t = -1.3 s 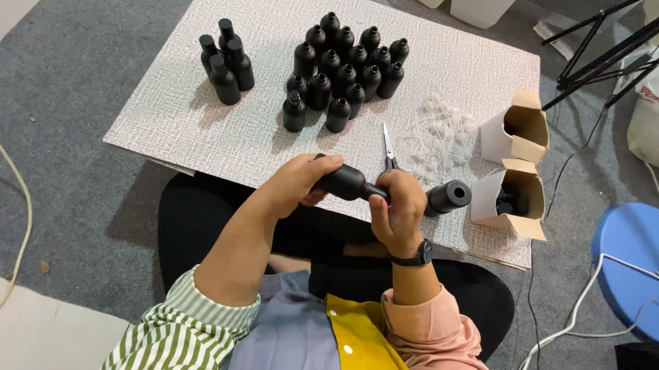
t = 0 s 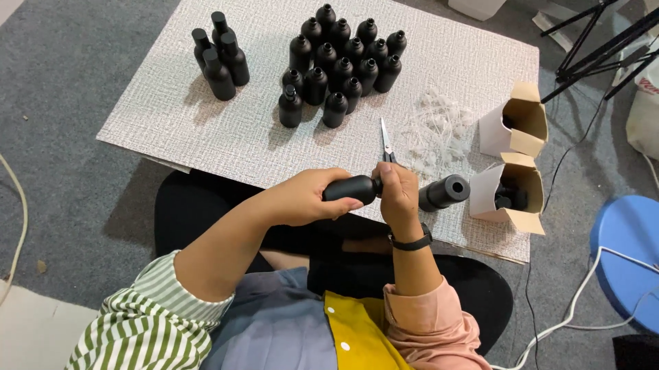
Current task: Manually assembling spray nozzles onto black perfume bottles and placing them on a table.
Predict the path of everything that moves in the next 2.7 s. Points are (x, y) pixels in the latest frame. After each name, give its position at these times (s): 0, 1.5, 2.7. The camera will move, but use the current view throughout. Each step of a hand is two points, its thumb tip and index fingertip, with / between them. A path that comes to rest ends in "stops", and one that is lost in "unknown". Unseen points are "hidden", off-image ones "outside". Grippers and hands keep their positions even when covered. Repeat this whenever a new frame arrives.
black perfume bottle with cap: (351, 190) (327, 164) (253, 143)
left hand: (356, 205)/(353, 191) (337, 183)/(319, 156) (267, 141)/(258, 125)
right hand: (384, 165)/(372, 184) (338, 176)/(334, 154) (292, 187)/(300, 162)

